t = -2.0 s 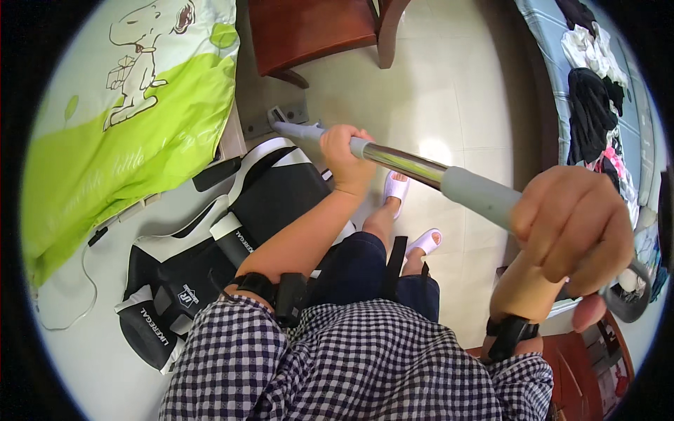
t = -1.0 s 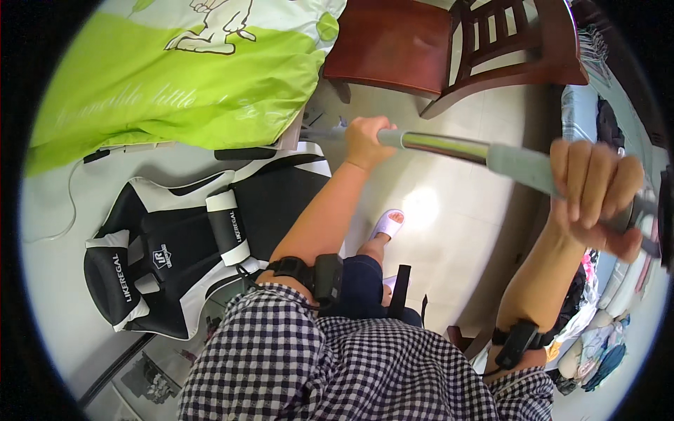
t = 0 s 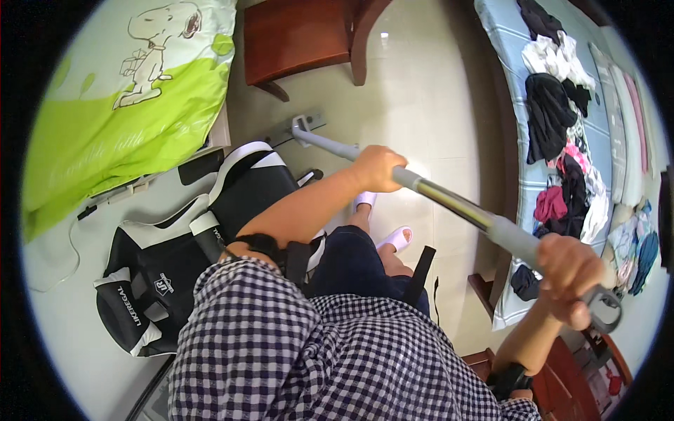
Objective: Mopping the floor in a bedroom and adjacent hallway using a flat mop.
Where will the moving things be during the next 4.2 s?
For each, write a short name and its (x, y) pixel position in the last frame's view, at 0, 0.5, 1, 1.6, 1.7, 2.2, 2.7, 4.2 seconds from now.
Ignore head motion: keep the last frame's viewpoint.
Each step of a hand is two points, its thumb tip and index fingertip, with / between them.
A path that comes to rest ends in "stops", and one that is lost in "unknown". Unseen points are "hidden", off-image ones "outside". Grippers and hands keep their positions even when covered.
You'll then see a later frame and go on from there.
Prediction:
grey flat mop: (405, 178) (456, 182) (447, 176) (399, 172) (403, 163) (471, 204) (500, 275) (522, 257)
left hand: (401, 184)/(396, 176) (503, 219)/(500, 211) (440, 178)/(432, 177) (389, 175)/(381, 176) (393, 166)/(386, 165) (467, 182)/(456, 189) (523, 297)/(519, 295) (491, 216)/(494, 209)

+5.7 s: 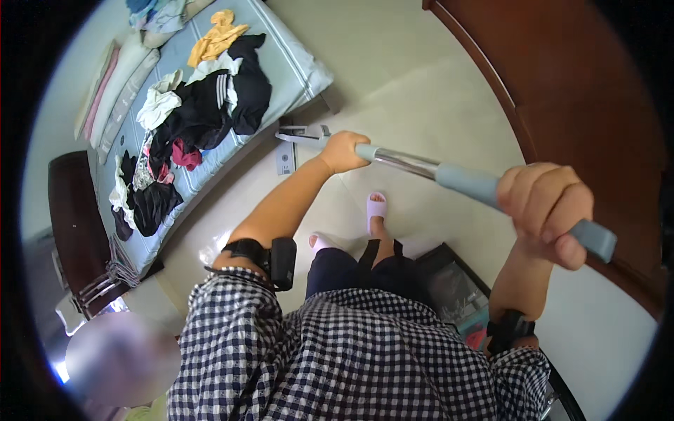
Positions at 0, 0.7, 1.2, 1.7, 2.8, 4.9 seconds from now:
grey flat mop: (369, 153) (421, 193) (235, 253) (224, 307) (301, 276) (323, 304)
left hand: (370, 161)/(365, 154) (484, 224)/(477, 217) (271, 201)/(264, 201) (245, 261)/(244, 268) (321, 258)/(321, 263) (333, 239)/(333, 246)

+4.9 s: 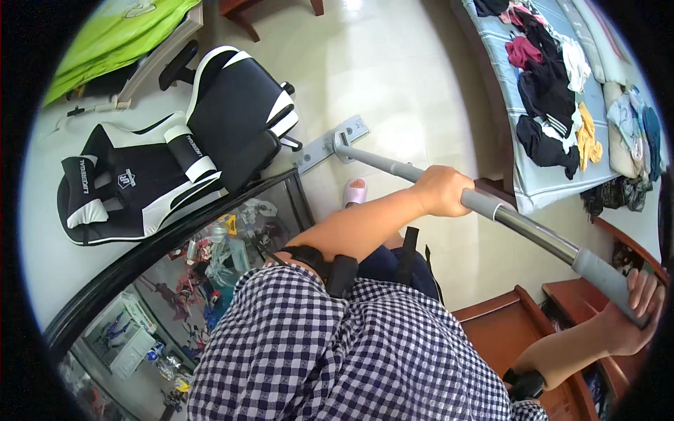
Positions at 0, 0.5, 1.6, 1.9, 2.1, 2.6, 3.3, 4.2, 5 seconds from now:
grey flat mop: (413, 174) (431, 211) (440, 166) (444, 178) (430, 189) (384, 157) (319, 215) (470, 280) (442, 370)
left hand: (469, 205)/(459, 200) (291, 153)/(308, 160) (245, 116)/(242, 142) (400, 153)/(372, 125) (476, 213)/(481, 192) (441, 164)/(437, 161) (360, 173)/(349, 179) (479, 248)/(471, 246) (459, 317)/(450, 320)

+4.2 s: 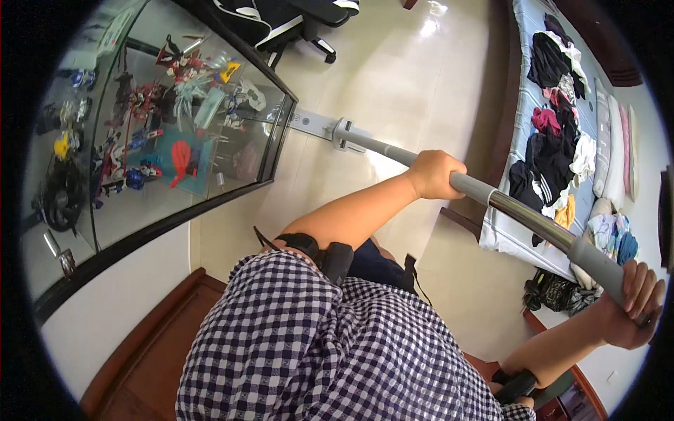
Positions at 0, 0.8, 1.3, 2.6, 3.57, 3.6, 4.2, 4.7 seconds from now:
grey flat mop: (461, 183) (366, 321) (446, 347) (489, 250) (471, 345) (471, 343) (380, 328) (304, 339)
left hand: (461, 192)/(454, 186) (402, 273)/(389, 273) (462, 321)/(449, 315) (538, 238)/(533, 234) (466, 305)/(464, 302) (465, 303)/(463, 300) (376, 272)/(373, 270) (314, 261)/(310, 267)

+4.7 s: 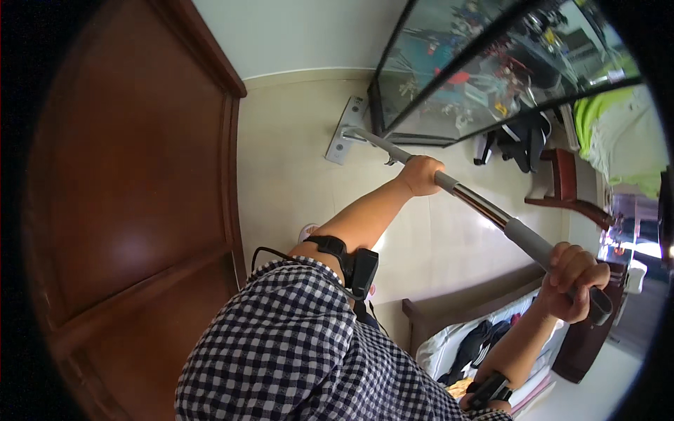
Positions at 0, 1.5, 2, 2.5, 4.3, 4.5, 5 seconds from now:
grey flat mop: (444, 181) (240, 119) (307, 98) (357, 127) (307, 256) (288, 308) (298, 354)
left hand: (441, 180)/(433, 178) (264, 100)/(261, 101) (311, 109)/(296, 111) (358, 134)/(348, 132) (322, 225)/(318, 221) (303, 271)/(297, 269) (310, 333)/(306, 330)
right hand: (584, 290)/(582, 285) outside unknown

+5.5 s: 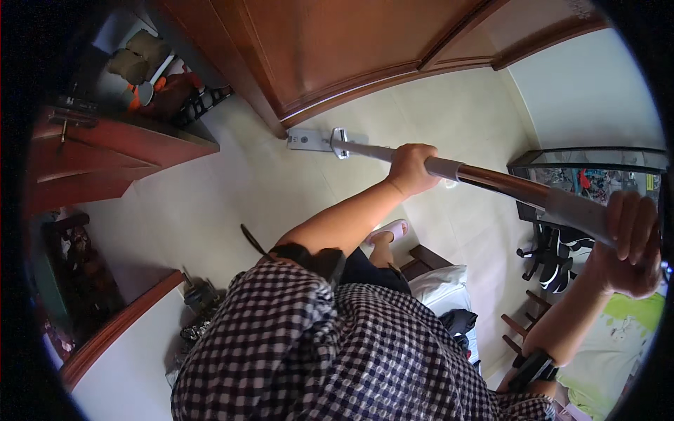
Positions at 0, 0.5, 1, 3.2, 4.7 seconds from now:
grey flat mop: (440, 167) (506, 248) (566, 211) (512, 311) (372, 321)
left hand: (441, 167)/(433, 167) (483, 241)/(481, 236) (548, 212)/(549, 208) (519, 307)/(512, 301) (372, 366)/(379, 358)
right hand: (657, 257)/(649, 257) (641, 327)/(637, 328) (607, 296)/(603, 299) unknown

